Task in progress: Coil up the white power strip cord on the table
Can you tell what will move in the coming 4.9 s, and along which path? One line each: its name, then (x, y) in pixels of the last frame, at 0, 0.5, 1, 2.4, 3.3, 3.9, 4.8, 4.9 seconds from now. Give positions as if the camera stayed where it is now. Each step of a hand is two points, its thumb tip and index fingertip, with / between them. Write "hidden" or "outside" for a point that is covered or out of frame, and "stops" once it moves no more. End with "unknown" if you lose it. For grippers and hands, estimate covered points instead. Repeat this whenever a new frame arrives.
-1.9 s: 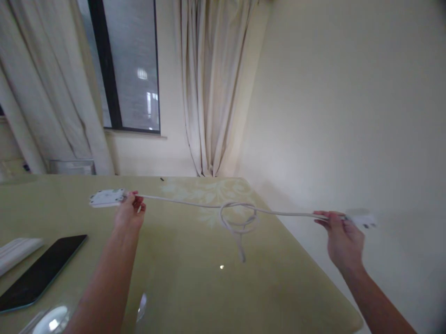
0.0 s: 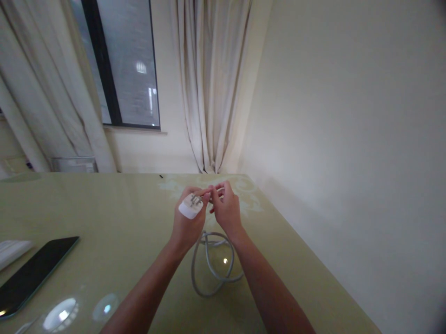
white power strip with cord: (208, 238) (193, 228) (185, 233) (177, 250) (193, 235) (205, 236) (209, 207) (210, 204)
left hand: (209, 193)/(211, 192) (194, 197)/(200, 188) (178, 184)/(183, 192) (178, 176)/(183, 194) (198, 213)/(191, 185) (198, 215)/(194, 190) (129, 184)/(132, 192) (129, 186)/(130, 193)
right hand: (210, 185)/(212, 194) (205, 203)/(192, 196) (198, 211)/(189, 209) (187, 229)/(188, 203) (204, 207)/(204, 193) (196, 216)/(192, 200) (246, 175)/(237, 181) (255, 171)/(248, 177)

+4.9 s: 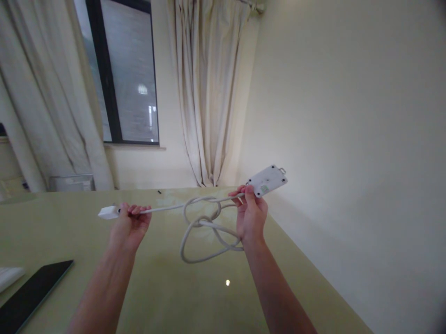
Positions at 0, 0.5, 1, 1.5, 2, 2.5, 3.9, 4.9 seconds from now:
white power strip with cord: (208, 219) (216, 212) (223, 223) (220, 205) (213, 210) (216, 209) (225, 251) (198, 223)
left hand: (128, 204)/(129, 211) (169, 196)/(168, 197) (211, 236)/(205, 241) (203, 225)/(200, 226) (187, 205)/(176, 198) (195, 211)/(198, 207) (200, 222)/(207, 249) unknown
right hand: (248, 186)/(243, 191) (250, 181)/(243, 197) (249, 181)/(246, 192) (258, 178)/(251, 193) (253, 181)/(245, 198) (266, 181)/(258, 197) (291, 181)/(264, 198) (207, 205)/(211, 210)

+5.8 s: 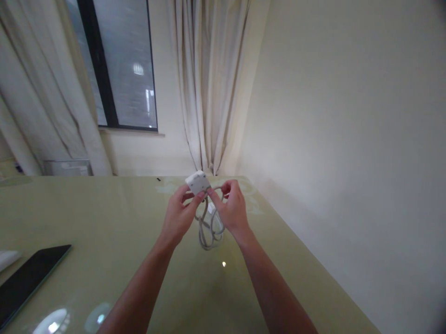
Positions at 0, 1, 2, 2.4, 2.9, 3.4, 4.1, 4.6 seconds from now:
white power strip with cord: (206, 209) (175, 218) (152, 207) (145, 219) (130, 221) (135, 222) (132, 218) (172, 238)
right hand: (210, 189)/(219, 188) (194, 235)/(200, 209) (207, 217)/(203, 215) (209, 215)/(206, 213) (202, 238)/(205, 243) (203, 261)/(211, 264) (197, 268)/(208, 273) (209, 235)/(209, 223)

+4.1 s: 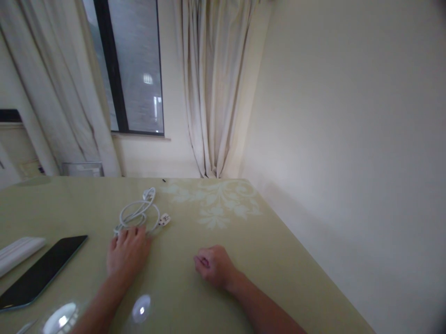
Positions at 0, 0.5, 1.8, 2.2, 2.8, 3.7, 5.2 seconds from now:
white power strip with cord: (139, 213) (174, 231) (189, 239) (196, 239) (199, 233) (215, 228) (207, 210)
left hand: (148, 235)/(146, 231) (195, 250)/(195, 252) (174, 237)/(157, 224) (184, 243)/(176, 225) (186, 240)/(186, 227) (202, 209)/(202, 211) (204, 198)/(203, 199)
right hand: (197, 261)/(207, 266) (208, 230)/(209, 220) (219, 225)/(215, 227) (224, 223)/(222, 220) (188, 268)/(191, 268) (226, 242)/(231, 247) (201, 210)/(210, 195)

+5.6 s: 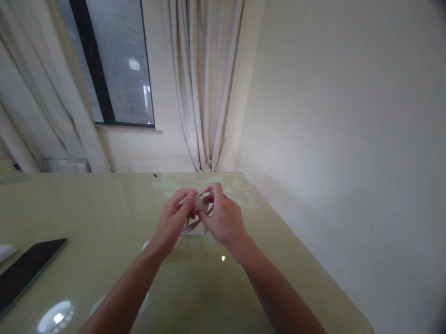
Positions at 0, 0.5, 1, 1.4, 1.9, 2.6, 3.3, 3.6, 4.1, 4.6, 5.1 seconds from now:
white power strip with cord: (195, 215) (187, 227) (218, 207) (221, 201) (212, 207) (207, 218) (201, 225) (200, 225) (198, 226) (212, 211) (191, 216)
left hand: (197, 195)/(199, 195) (192, 204)/(186, 197) (166, 213)/(161, 218) (210, 217)/(209, 210) (201, 200)/(193, 211) (200, 202)/(190, 217) (196, 198)/(191, 216) (189, 190)/(192, 204) (191, 188)/(189, 200) (192, 193)/(193, 202) (183, 193)/(178, 201)
right hand: (198, 209)/(204, 192) (205, 210)/(199, 185) (232, 192)/(227, 175) (248, 184)/(239, 179) (241, 173)/(239, 176) (228, 179)/(231, 190) (226, 181)/(227, 190) (232, 177)/(225, 178) (205, 205)/(203, 207) (249, 170)/(242, 183) (246, 185)/(243, 190)

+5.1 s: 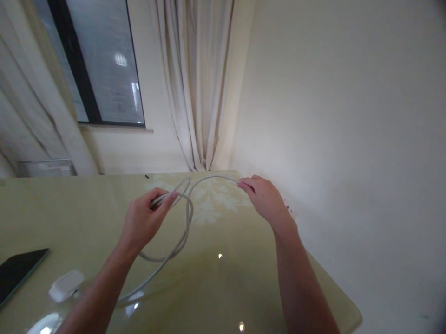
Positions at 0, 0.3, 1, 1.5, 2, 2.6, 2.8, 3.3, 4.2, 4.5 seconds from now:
white power strip with cord: (185, 218) (178, 228) (179, 225) (185, 233) (180, 225) (183, 241) (182, 222) (186, 229) stops
left hand: (175, 195)/(170, 202) (170, 195)/(171, 203) (194, 227)/(196, 214) (208, 231)/(206, 233) (190, 201)/(184, 207) (200, 210)/(196, 225) (183, 194)/(185, 207) (195, 214)/(198, 222) (205, 225)/(197, 214) (203, 225)/(191, 221)
right hand: (240, 184)/(237, 188) (230, 187)/(235, 199) (235, 199)/(227, 201) (229, 205)/(221, 211) (219, 199)/(219, 200) (205, 218)/(204, 212) (213, 206)/(213, 196) (217, 202)/(211, 198) (195, 210)/(194, 200) (202, 201)/(200, 208)

